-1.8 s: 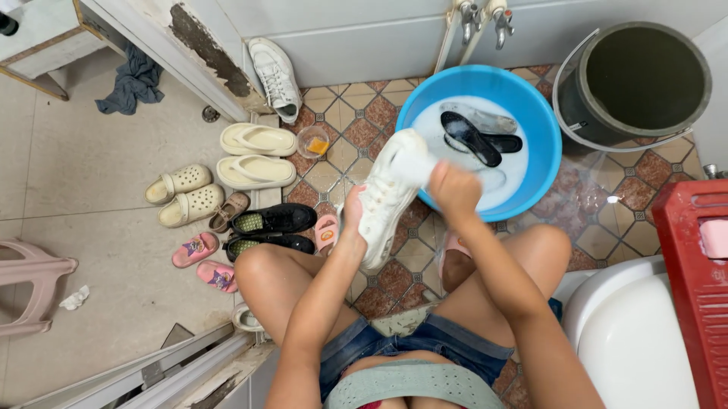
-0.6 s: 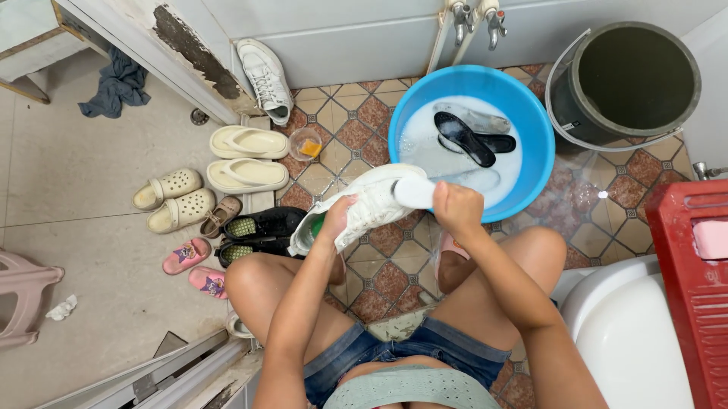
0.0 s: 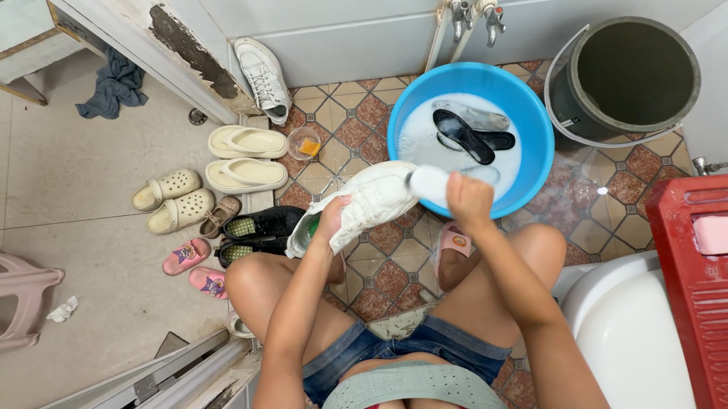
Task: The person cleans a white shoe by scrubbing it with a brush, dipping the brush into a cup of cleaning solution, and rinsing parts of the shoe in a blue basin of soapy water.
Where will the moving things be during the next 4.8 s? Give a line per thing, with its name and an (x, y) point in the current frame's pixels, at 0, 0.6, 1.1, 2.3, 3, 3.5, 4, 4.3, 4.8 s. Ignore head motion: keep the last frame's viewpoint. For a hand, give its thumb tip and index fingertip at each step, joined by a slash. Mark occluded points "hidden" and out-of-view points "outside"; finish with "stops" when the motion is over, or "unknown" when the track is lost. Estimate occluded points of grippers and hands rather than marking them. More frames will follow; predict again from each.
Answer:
white lace-up sneaker: (358, 206) (352, 206) (348, 204) (350, 206) (344, 202) (348, 200) (344, 200) (345, 200) (350, 194)
white scrub brush: (437, 185) (449, 175) (445, 178) (431, 187) (443, 173) (437, 195) (396, 192) stops
left hand: (345, 198)/(357, 193) (342, 201)/(350, 199) (341, 201)/(349, 200) (354, 208)/(364, 208) (346, 204)/(358, 204) (342, 203)/(354, 201) (356, 196)/(366, 192) (362, 201)/(366, 191) (352, 183)/(363, 178)
right hand: (454, 170)/(455, 186) (457, 161)/(456, 169) (456, 162)/(457, 173) (448, 163)/(449, 174) (456, 158)/(455, 167) (454, 167)/(458, 179) (427, 159)/(432, 169) (426, 164)/(432, 178) (414, 173)/(422, 190)

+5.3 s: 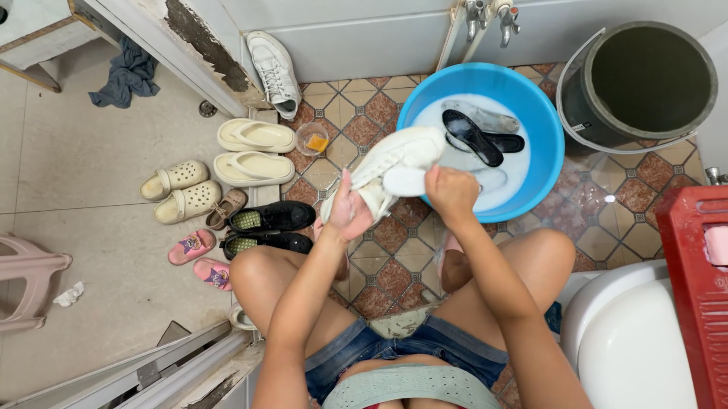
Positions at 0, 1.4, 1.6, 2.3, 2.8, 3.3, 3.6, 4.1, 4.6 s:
white lace-up sneaker: (382, 174) (389, 177) (391, 181) (390, 159) (383, 191) (386, 203) (387, 208) (385, 208) (379, 206)
white scrub brush: (412, 182) (408, 209) (431, 183) (403, 173) (405, 191) (392, 213) (395, 192) (388, 221) (383, 215)
left hand: (342, 168)/(385, 165) (324, 177)/(387, 167) (367, 204)/(377, 176) (384, 190)/(385, 178) (387, 207)/(385, 201) (387, 224)/(389, 219) (387, 228)/(385, 222) stops
right hand: (428, 171)/(432, 187) (427, 192)/(434, 205) (440, 179)/(442, 195) (393, 193)/(406, 172) (403, 205)/(407, 193) (392, 221)/(393, 207) (398, 200)/(400, 189) (388, 233)/(389, 221) (383, 229)/(382, 216)

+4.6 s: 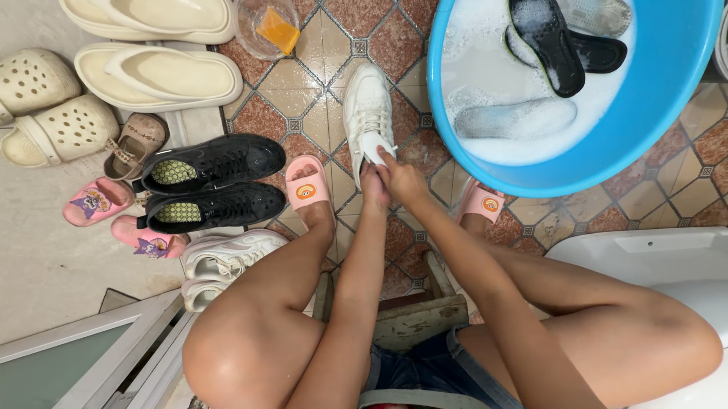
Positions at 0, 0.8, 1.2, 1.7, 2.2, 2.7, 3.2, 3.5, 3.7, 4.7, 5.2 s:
white lace-up sneaker: (369, 120) (378, 122) (372, 130) (369, 134) (368, 114) (256, 93) (239, 102) (264, 119) (252, 125) (216, 116) (211, 115)
white scrub brush: (378, 149) (412, 147) (384, 168) (388, 100) (416, 109) (447, 94) (448, 84) (451, 78) (466, 51) (280, 7) outside
left hand: (372, 155)/(374, 143) (370, 160)/(371, 152) (360, 158)/(373, 149) (360, 160)/(365, 150) (358, 127)/(365, 114) (256, 87)/(255, 77) (236, 109)/(237, 95) (236, 124)/(249, 118) (230, 127)/(234, 124) (220, 115)/(224, 113) (213, 116)/(211, 110)
right hand: (376, 170)/(375, 150) (410, 169)/(413, 146) (382, 178)/(387, 155) (385, 119)/(392, 99) (418, 119)/(418, 109) (451, 108)/(442, 101) (450, 80)/(466, 72) (456, 63)/(469, 50) (469, 70)/(482, 69) (292, 21)/(288, 3) (283, 11)/outside

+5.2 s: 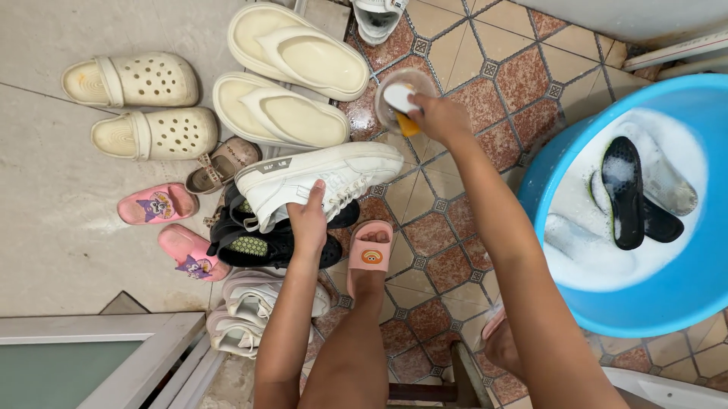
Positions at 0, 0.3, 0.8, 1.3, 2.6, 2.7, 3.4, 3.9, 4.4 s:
white lace-up sneaker: (315, 181) (316, 181) (314, 180) (345, 193) (517, 269) (498, 250) (452, 221) (459, 218) (450, 227)
white scrub brush: (404, 100) (406, 108) (412, 100) (498, 132) (590, 252) (648, 259) (621, 232) (619, 244) (586, 258)
left hand: (319, 185)/(314, 174) (320, 185)/(311, 173) (317, 185)/(308, 172) (313, 184)/(330, 175) (543, 302)/(549, 294) (517, 279)/(524, 274) (449, 237)/(450, 210) (455, 229)/(439, 177) (453, 235)/(437, 185)
right hand: (410, 115)/(409, 101) (415, 123)/(415, 106) (419, 113)/(418, 98) (514, 148)/(486, 151) (644, 262)/(617, 251) (704, 274)/(653, 271) (677, 249)/(629, 255) (675, 260)/(628, 265) (643, 275)/(594, 271)

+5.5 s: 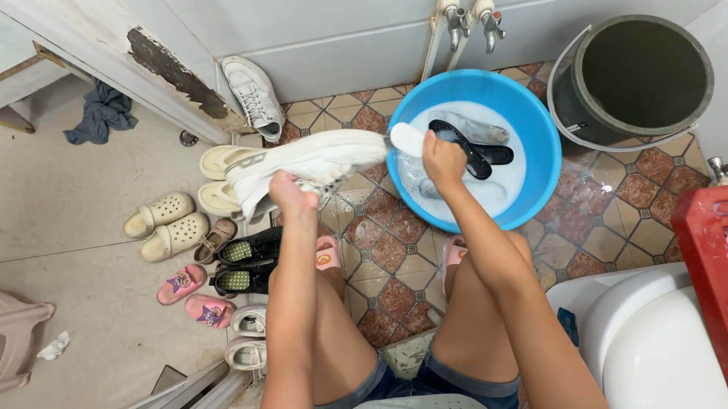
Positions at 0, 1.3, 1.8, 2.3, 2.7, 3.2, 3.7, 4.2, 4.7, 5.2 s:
white lace-up sneaker: (307, 168) (341, 166) (334, 192) (345, 207) (356, 225) (356, 222) (355, 222) (355, 203) (360, 206) (356, 211)
white scrub brush: (412, 141) (416, 140) (408, 188) (414, 217) (421, 231) (425, 209) (428, 230) (421, 211) (420, 200) (436, 181)
left hand: (292, 168)/(295, 153) (323, 174)/(327, 168) (332, 189)/(334, 180) (342, 199)/(346, 189) (352, 221)/(357, 211) (354, 217)/(355, 210) (352, 218)/(357, 205) (354, 191)/(360, 191) (361, 195)/(369, 195) (357, 198)/(369, 202)
right hand: (431, 134)/(431, 152) (415, 149)/(416, 121) (413, 166)/(415, 171) (412, 180)/(414, 183) (412, 201)/(425, 204) (418, 180)/(428, 187) (417, 200)/(422, 205) (427, 187)/(435, 191) (430, 173)/(441, 182) (446, 156)/(457, 164)

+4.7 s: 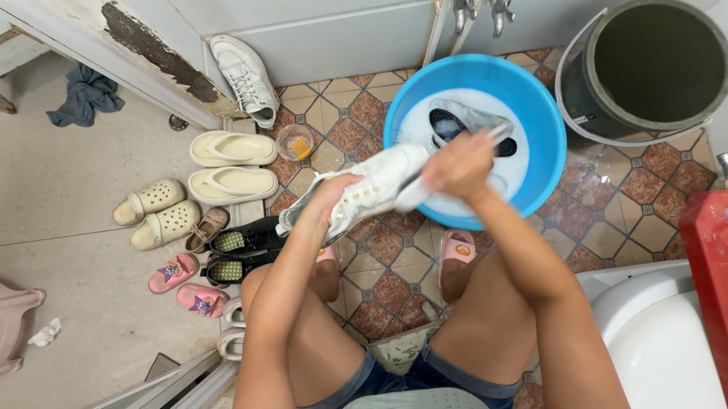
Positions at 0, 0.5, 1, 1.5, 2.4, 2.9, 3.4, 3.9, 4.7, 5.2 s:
white lace-up sneaker: (358, 191) (354, 196) (359, 195) (351, 208) (357, 195) (358, 202) (360, 200) (353, 158) (356, 192) (327, 176)
white scrub brush: (421, 186) (438, 165) (424, 192) (428, 214) (442, 191) (469, 141) (456, 173) (419, 140) (364, 178) (377, 225)
left hand: (359, 179)/(367, 179) (355, 183)/(367, 186) (359, 185)/(366, 186) (360, 198)/(366, 196) (350, 188)/(361, 187) (347, 194)/(360, 189) (347, 191)/(362, 188) (336, 157)/(349, 152) (344, 195)/(358, 189) (318, 182)/(331, 172)
right hand: (432, 157)/(443, 167) (450, 139)/(461, 148) (429, 161)/(438, 165) (426, 187)/(437, 191) (454, 157)/(458, 157) (491, 113)/(490, 126) (468, 139)/(474, 151) (432, 118)/(440, 146) (371, 195)/(374, 173) (378, 237)/(374, 211)

